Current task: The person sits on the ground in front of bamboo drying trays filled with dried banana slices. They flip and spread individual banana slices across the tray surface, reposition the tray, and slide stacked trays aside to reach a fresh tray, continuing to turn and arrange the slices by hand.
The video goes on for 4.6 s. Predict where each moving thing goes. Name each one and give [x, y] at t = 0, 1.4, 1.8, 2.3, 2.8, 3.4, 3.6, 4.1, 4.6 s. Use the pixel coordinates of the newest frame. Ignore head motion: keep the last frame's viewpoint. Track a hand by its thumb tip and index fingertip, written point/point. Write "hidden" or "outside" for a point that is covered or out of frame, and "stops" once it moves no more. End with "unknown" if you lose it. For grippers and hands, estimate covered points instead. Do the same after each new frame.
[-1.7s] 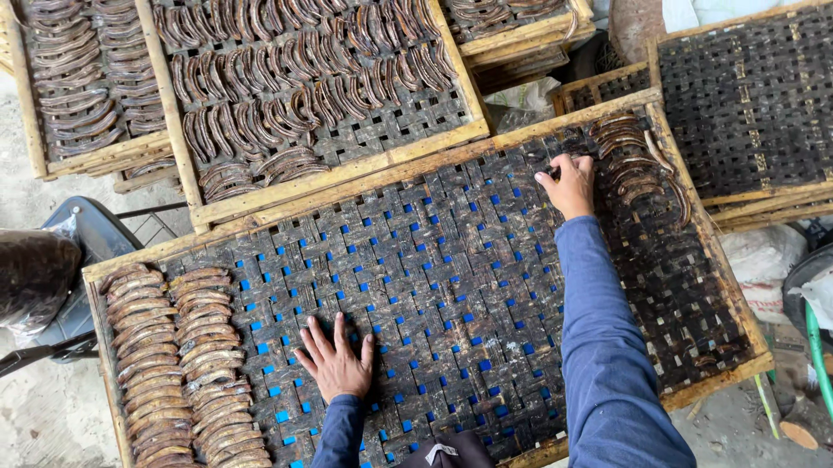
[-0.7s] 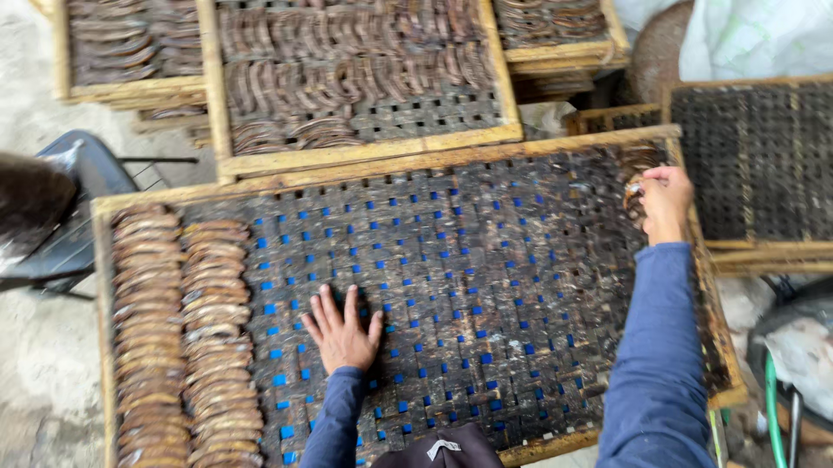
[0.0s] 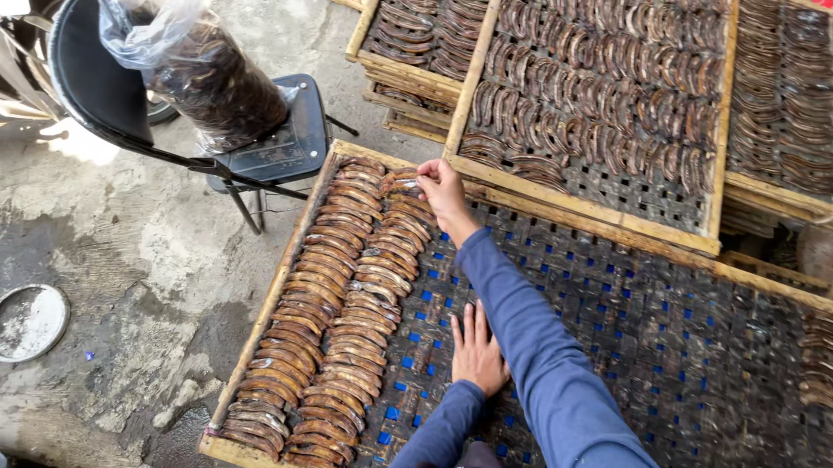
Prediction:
dark dried banana slice with pale patch: [407, 182] [417, 202] stops
bunch of golden-brown dried banana slices: [817, 335] [817, 335] [817, 335] [809, 330] [806, 326] [796, 327] [800, 329] outside [784, 312]
left hand: [519, 348]/[504, 309] [507, 348]/[492, 311] [485, 336]/[472, 298] [465, 335]/[452, 297] [465, 341]/[451, 303] [467, 344]/[451, 306] [469, 345]/[453, 307] [475, 342]/[465, 308] [490, 337]/[477, 302]
right hand: [414, 175]/[418, 169] [685, 409]/[693, 408] [754, 374]/[775, 371] [749, 308]/[779, 296] [760, 323]/[781, 326] [762, 335]/[772, 328] [788, 337]/[791, 331] outside [812, 312]/[816, 304]

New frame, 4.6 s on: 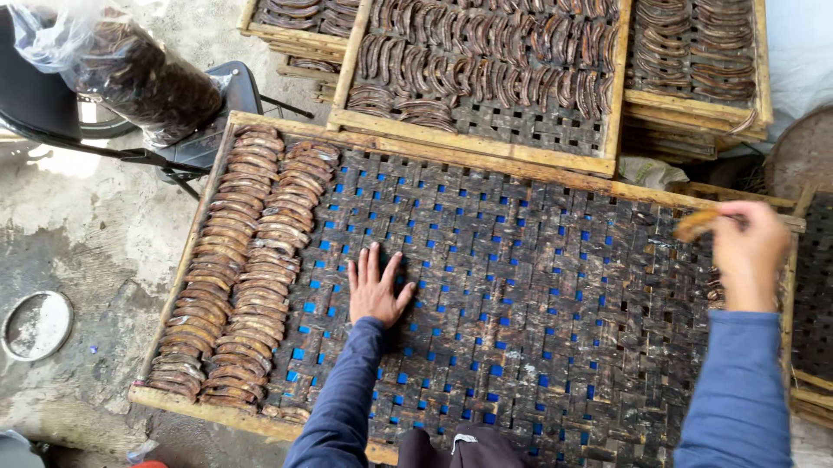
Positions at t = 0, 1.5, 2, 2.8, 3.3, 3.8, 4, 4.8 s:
bunch of golden-brown dried banana slices: [698, 224] [370, 161] [369, 157] [374, 162] [365, 159] [362, 161] [363, 159] [351, 159]
left hand: [413, 283]/[397, 251] [422, 281]/[412, 262] [371, 157]/[359, 149] [375, 162]/[370, 155] [359, 149]/[353, 144] [358, 152]/[354, 155] [363, 154]/[355, 155] [357, 178]/[349, 173]
right hand: [720, 218]/[722, 210] [408, 175]/[406, 165] [405, 176]/[402, 165] [404, 182]/[405, 172] [402, 178]/[401, 168] [398, 178]/[399, 173] [404, 177]/[398, 171] [387, 175]/[391, 172]

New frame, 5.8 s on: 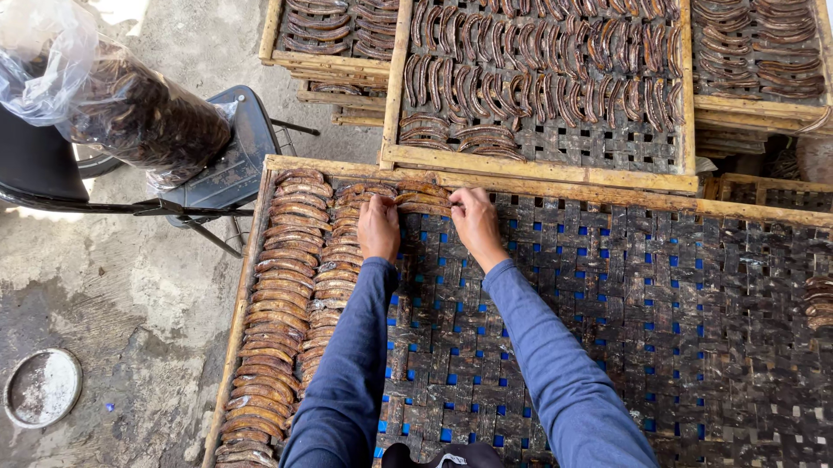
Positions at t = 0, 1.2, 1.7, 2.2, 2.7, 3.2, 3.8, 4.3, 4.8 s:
bunch of curved brown dried banana slices: [819, 294] [819, 294] [807, 287] [814, 287] outside [579, 234] [401, 223] [419, 218] [423, 219]
left hand: [394, 201]/[389, 199] [497, 378]/[488, 346] [478, 373]/[470, 340] [478, 367]/[470, 336] [485, 367]/[477, 335] [483, 324]/[474, 303] [379, 217]/[367, 211] [393, 203]/[378, 216] [413, 226]/[403, 207]
right hand: [455, 205]/[454, 200] [770, 311]/[800, 302] [753, 272]/[771, 267] [783, 278]/[786, 270] outside [589, 239]/[593, 225] [418, 215]/[418, 205] [439, 214]/[444, 208] [440, 222]/[448, 214]

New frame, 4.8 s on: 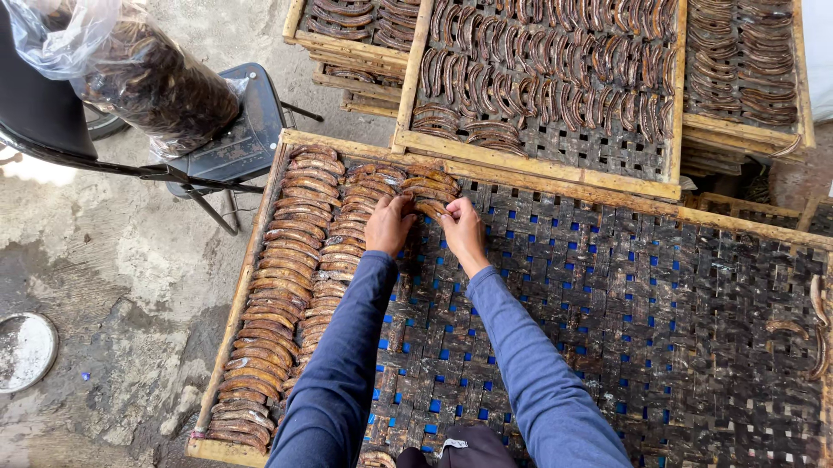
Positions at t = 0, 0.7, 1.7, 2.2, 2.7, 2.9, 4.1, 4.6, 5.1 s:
bunch of curved brown dried banana slices: [428, 207] [427, 208] [414, 223] [426, 244] [423, 215] stops
long dark dried banana slice: [821, 355] [821, 355] [821, 355] [821, 355] hidden hidden [796, 354] [780, 351] [789, 343]
pale dried banana slice: [817, 299] [817, 299] [817, 299] [817, 299] [817, 299] [817, 299] [817, 299] [817, 299] [788, 309]
left hand: [419, 212]/[410, 193] [405, 200]/[397, 196] [389, 215]/[418, 235] [411, 241]/[413, 237] [397, 208]/[393, 197] [394, 218]/[388, 214] [420, 336]/[406, 307] stops
right hand: [442, 211]/[450, 205] [446, 211]/[453, 209] [425, 226]/[423, 213] [441, 243]/[443, 238] [437, 220]/[440, 219] [455, 230]/[454, 230] [737, 314]/[760, 310] [745, 307]/[757, 307] [746, 317]/[750, 313]

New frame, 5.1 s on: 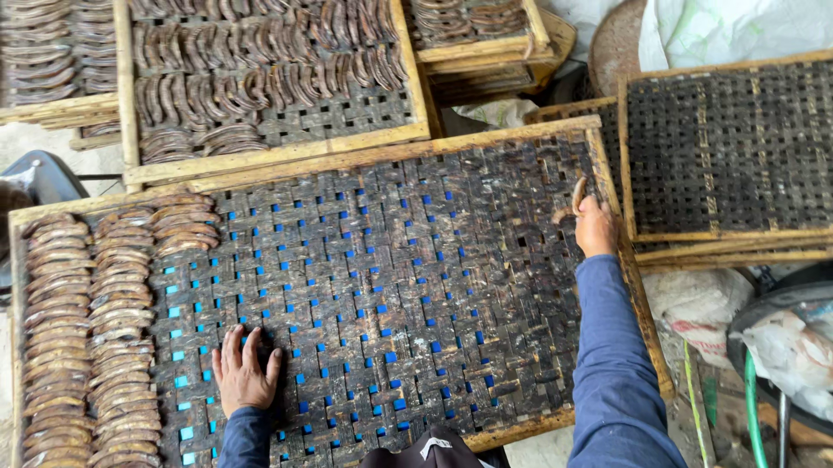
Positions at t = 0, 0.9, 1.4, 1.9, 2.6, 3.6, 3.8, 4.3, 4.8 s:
long dark dried banana slice: [609, 221] [596, 214] [594, 214] [526, 224] [190, 417] [159, 437] outside [196, 467] outside
pale dried banana slice: [578, 194] [570, 198] [572, 198] [515, 221] [162, 419] outside outside outside outside
left hand: [278, 351]/[256, 328] [287, 341]/[263, 318] [286, 342]/[263, 319] [292, 333]/[270, 311] [218, 374]/[228, 368] [201, 414]/[212, 410] [172, 431]/[174, 426] [233, 438]/[231, 431] [214, 429]/[220, 422]
right hand: [580, 211]/[582, 206] [576, 203]/[583, 198] [587, 204]/[588, 200] [522, 219]/[524, 210] [265, 373]/[261, 359] [237, 394]/[232, 382] [225, 425]/[219, 418] [260, 424]/[257, 418] [249, 417]/[248, 406]

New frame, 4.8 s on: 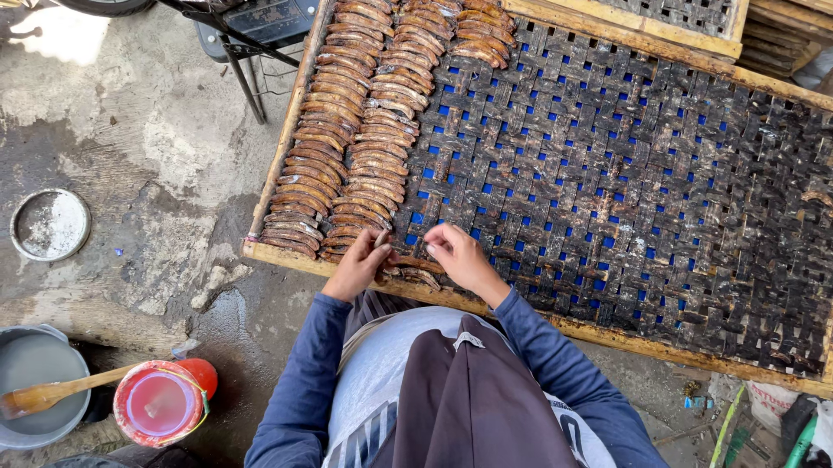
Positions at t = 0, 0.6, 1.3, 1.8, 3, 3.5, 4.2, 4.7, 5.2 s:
pale dried banana slice: [381, 239] [412, 247] [423, 253] [418, 256] [418, 256] [418, 256] [418, 256] [418, 256] hidden
short light-brown dried banana slice: [817, 198] [817, 198] [817, 198] [817, 198] [555, 184] [423, 232] [420, 244] stops
left hand: [388, 244]/[389, 242] [398, 254]/[399, 241] [383, 255]/[381, 248] [358, 247]/[353, 242] [462, 224]/[461, 211] [397, 237]/[392, 233] [385, 243]/[383, 238] [499, 245]/[493, 201] [491, 260]/[478, 214]
right hand: [429, 248]/[429, 239] [430, 250]/[428, 246] [441, 265]/[435, 262] [681, 214]/[686, 209] [557, 201]/[557, 194] [428, 241]/[430, 236] [429, 250]/[432, 246] [610, 147]/[613, 144] [703, 68]/[704, 83]

